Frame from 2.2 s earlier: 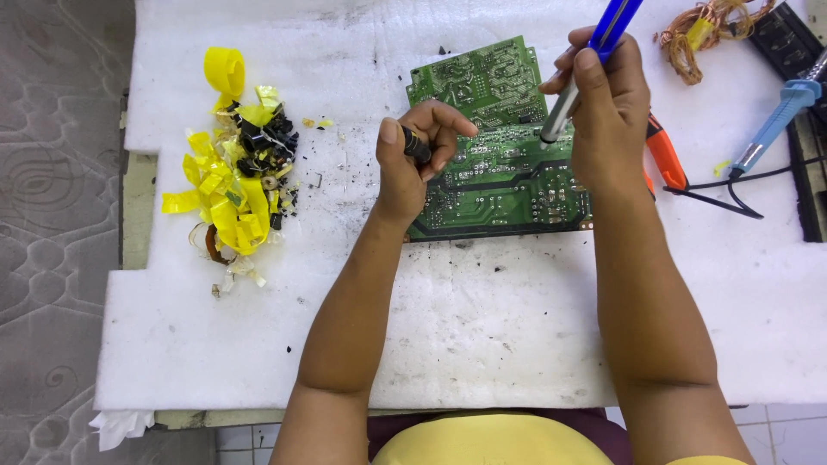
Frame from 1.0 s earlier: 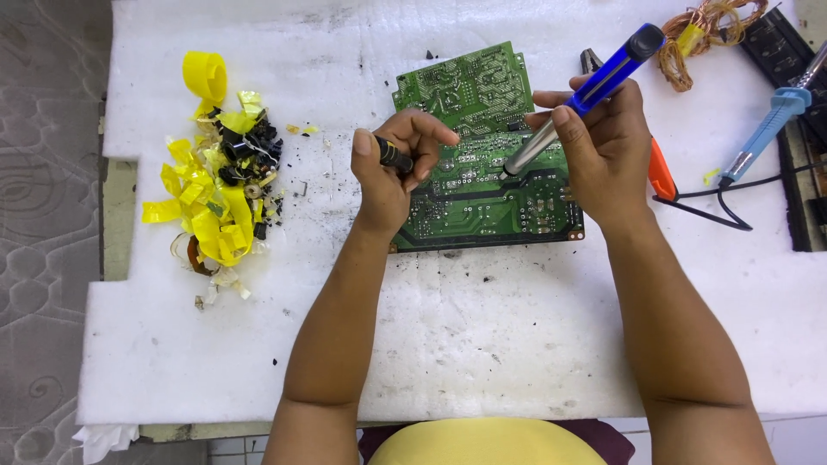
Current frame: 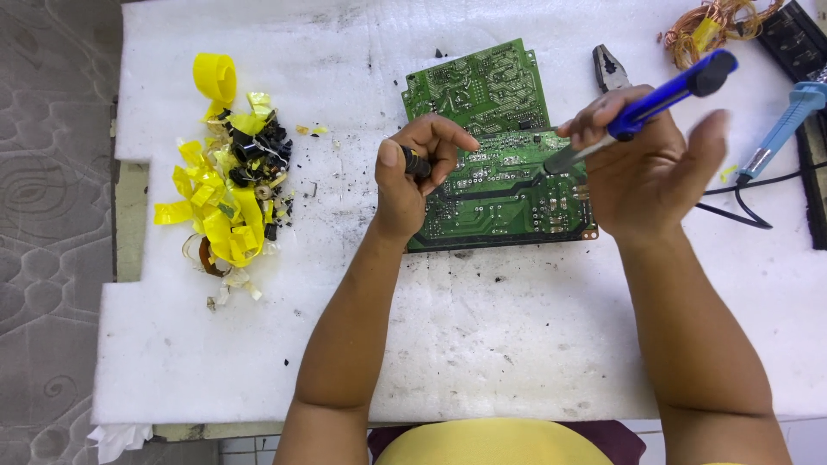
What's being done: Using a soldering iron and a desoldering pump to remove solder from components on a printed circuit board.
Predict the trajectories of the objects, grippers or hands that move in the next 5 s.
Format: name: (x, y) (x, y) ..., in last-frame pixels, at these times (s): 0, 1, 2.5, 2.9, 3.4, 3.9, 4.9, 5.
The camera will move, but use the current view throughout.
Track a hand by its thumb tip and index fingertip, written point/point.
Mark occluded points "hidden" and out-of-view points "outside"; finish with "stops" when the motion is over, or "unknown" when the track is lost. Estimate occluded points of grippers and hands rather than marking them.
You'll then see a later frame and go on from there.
blue and silver desoldering pump: (623, 125) (606, 127) (633, 112) (678, 119) (653, 117) (606, 129) (575, 139) (579, 133)
black and yellow screwdriver: (413, 164) (424, 170) (415, 164) (403, 155) (402, 158) (397, 155) (428, 168) (429, 168)
left hand: (388, 147)/(472, 149) (393, 151)/(480, 146) (390, 147)/(472, 150) (371, 138)/(463, 144) (367, 138)/(462, 145) (351, 132)/(457, 138) (391, 142)/(493, 153) (390, 144)/(492, 152)
right hand: (725, 123)/(604, 125) (645, 109)/(597, 110) (704, 101)/(616, 102) (809, 99)/(672, 125) (664, 85)/(643, 112) (640, 107)/(593, 123) (562, 144)/(551, 124) (567, 137)/(557, 120)

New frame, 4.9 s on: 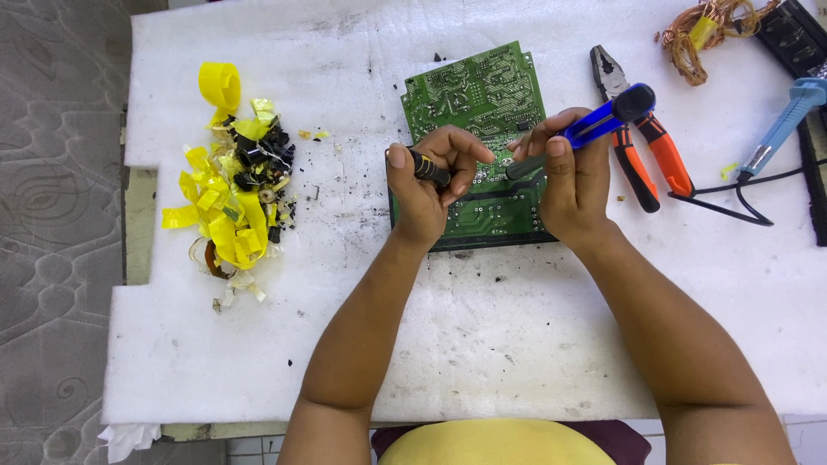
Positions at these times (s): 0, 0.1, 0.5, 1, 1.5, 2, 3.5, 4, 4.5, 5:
blue and silver desoldering pump: (571, 137) (575, 132) (616, 103) (663, 77) (692, 108) (668, 111) (628, 165) (673, 132) (729, 150) (634, 175)
black and yellow screwdriver: (426, 168) (427, 169) (429, 169) (434, 172) (440, 176) (444, 179) (439, 177) (424, 169) (470, 186) (471, 190)
left hand: (388, 143)/(490, 152) (388, 145)/(489, 152) (395, 150)/(487, 162) (399, 154)/(491, 164) (409, 159)/(497, 170) (417, 159)/(501, 170) (398, 155)/(499, 159) (388, 149)/(486, 167) (452, 159)/(527, 188) (453, 164)/(531, 189)
right hand: (558, 142)/(547, 123) (563, 135)/(553, 119) (626, 76)/(595, 93) (654, 80)/(651, 44) (825, 94)/(680, 126) (699, 82)/(641, 109) (615, 167)/(608, 139) (685, 125)/(665, 112) outside/(718, 157) (649, 158)/(625, 178)

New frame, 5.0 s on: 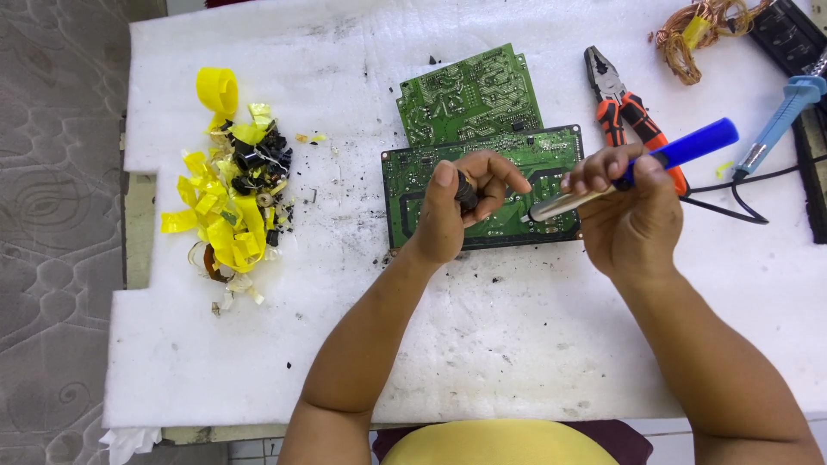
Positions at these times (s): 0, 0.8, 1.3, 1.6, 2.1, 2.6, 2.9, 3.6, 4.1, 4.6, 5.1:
blue and silver desoldering pump: (625, 176) (552, 224) (552, 219) (610, 174) (611, 173) (601, 181) (575, 201) (618, 169) (665, 175) (642, 179) (627, 177)
black and yellow screwdriver: (464, 192) (463, 193) (461, 191) (459, 190) (440, 186) (443, 186) (440, 181) (444, 183) stops
left hand: (445, 168)/(523, 191) (435, 162)/(524, 180) (433, 159)/(524, 179) (429, 160)/(522, 179) (402, 155)/(504, 171) (408, 156)/(502, 173) (409, 148)/(500, 166) (422, 158)/(504, 179) (428, 164)/(508, 183) stops
right hand: (640, 159)/(617, 179) (531, 226)/(523, 219) (535, 225)/(524, 213) (608, 174)/(583, 160) (594, 172)/(584, 170) (583, 180)/(582, 156) (554, 202)/(557, 175) (608, 166)/(601, 147) (749, 171)/(655, 184) (650, 169)/(629, 172) (640, 176)/(611, 160)

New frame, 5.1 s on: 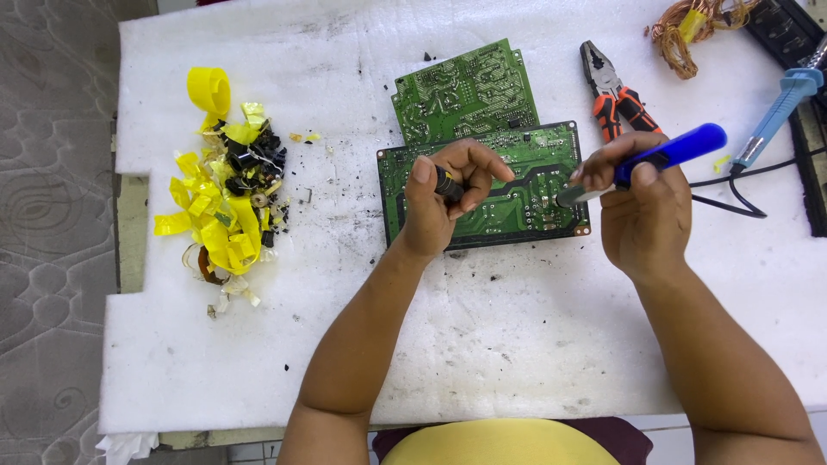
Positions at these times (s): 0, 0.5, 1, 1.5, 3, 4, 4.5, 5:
blue and silver desoldering pump: (628, 172) (614, 150) (659, 123) (714, 162) (559, 202) (593, 151) (565, 165) (568, 162)
black and yellow screwdriver: (446, 185) (442, 182) (441, 179) (445, 182) (440, 178) (375, 145) (369, 146) (379, 148)
left hand: (420, 161)/(506, 178) (409, 153)/(504, 167) (411, 155)/(502, 175) (417, 159)/(505, 178) (402, 147)/(504, 164) (345, 111)/(428, 131) (326, 122)/(430, 125) (339, 121)/(439, 127)
right hand: (641, 170)/(611, 155) (617, 166)/(598, 126) (690, 118)/(652, 104) outside/(699, 186) (544, 222)/(531, 199) (602, 133)/(599, 135) (567, 150)/(556, 149) (573, 149)/(563, 145)

